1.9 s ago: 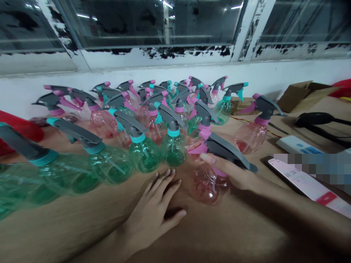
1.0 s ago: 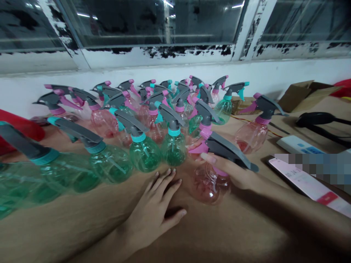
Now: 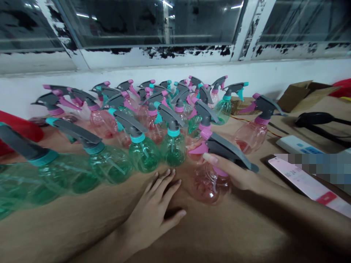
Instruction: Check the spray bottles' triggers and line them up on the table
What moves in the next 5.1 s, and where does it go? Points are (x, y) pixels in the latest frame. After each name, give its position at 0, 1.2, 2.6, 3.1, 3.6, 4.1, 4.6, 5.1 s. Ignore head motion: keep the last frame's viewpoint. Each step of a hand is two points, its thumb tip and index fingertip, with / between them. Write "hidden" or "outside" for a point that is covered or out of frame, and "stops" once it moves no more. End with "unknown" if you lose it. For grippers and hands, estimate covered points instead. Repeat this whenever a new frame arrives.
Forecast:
pink spray bottle with grey head: (213, 172) (213, 172) (210, 173) (212, 175) (244, 147) (228, 130) stops
left hand: (183, 211)/(181, 183) (182, 211)/(180, 183) (184, 213)/(180, 184) (182, 209)/(182, 188) (194, 209)/(200, 193) (216, 198)/(222, 183) (217, 192)/(224, 178) (221, 186)/(230, 176)
right hand: (205, 160)/(196, 153) (206, 160)/(198, 156) (203, 163)/(199, 166) (207, 181)/(205, 159) (242, 147)/(245, 139) (225, 126)/(229, 119) (258, 131)/(254, 129) (256, 116)/(255, 115)

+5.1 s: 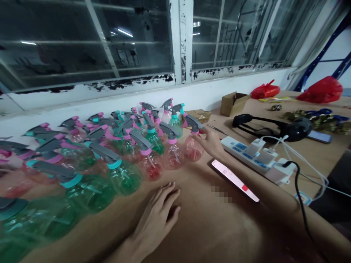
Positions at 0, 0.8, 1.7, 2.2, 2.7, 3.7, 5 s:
pink spray bottle with grey head: (194, 140) (161, 215) outside (95, 250) outside (82, 253) (71, 259)
left hand: (175, 206)/(181, 193) (167, 241)/(153, 196) outside/(111, 233) outside/(116, 232) outside/(115, 232) outside/(117, 232) outside/(116, 232)
right hand: (191, 135)/(194, 133) (155, 216)/(157, 191) outside/(49, 261) (105, 223)/(105, 218) (77, 237)/(96, 235) (89, 236)/(93, 220) (90, 230)/(101, 232)

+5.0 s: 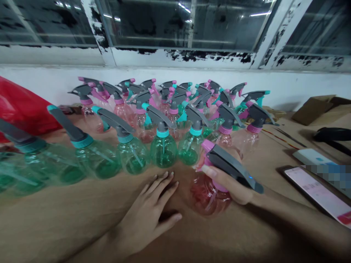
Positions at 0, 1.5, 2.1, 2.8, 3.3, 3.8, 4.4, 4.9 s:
right hand: (201, 169)/(209, 176) (200, 172)/(195, 164) (200, 169)/(204, 173) (200, 173)/(196, 163) (200, 174)/(194, 161) (201, 173)/(194, 161) (200, 167)/(201, 169) (201, 170)/(191, 157)

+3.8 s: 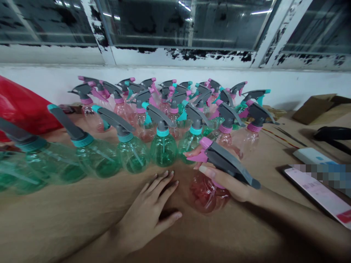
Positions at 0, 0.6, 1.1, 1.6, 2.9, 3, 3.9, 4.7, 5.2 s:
pink spray bottle with grey head: (212, 182) (213, 182) (211, 181) (211, 181) (211, 179) (210, 179) (240, 190) (267, 140) (261, 135)
right hand: (200, 172)/(194, 160) (200, 166)/(201, 168) (200, 169)/(191, 156) (201, 169)/(191, 156) (202, 176)/(190, 163) (203, 177)/(192, 164) (251, 201)/(244, 181) (283, 136)/(282, 129) (277, 130)/(275, 124)

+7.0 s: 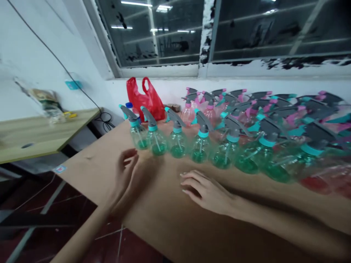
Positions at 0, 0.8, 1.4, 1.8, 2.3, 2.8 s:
green spray bottle with grey head: (138, 131) (158, 153) (182, 180) (292, 202) outside outside
right hand: (188, 191)/(183, 188) (181, 192)/(175, 189) (210, 202)/(208, 175) (281, 200)/(280, 163) outside outside/(349, 175)

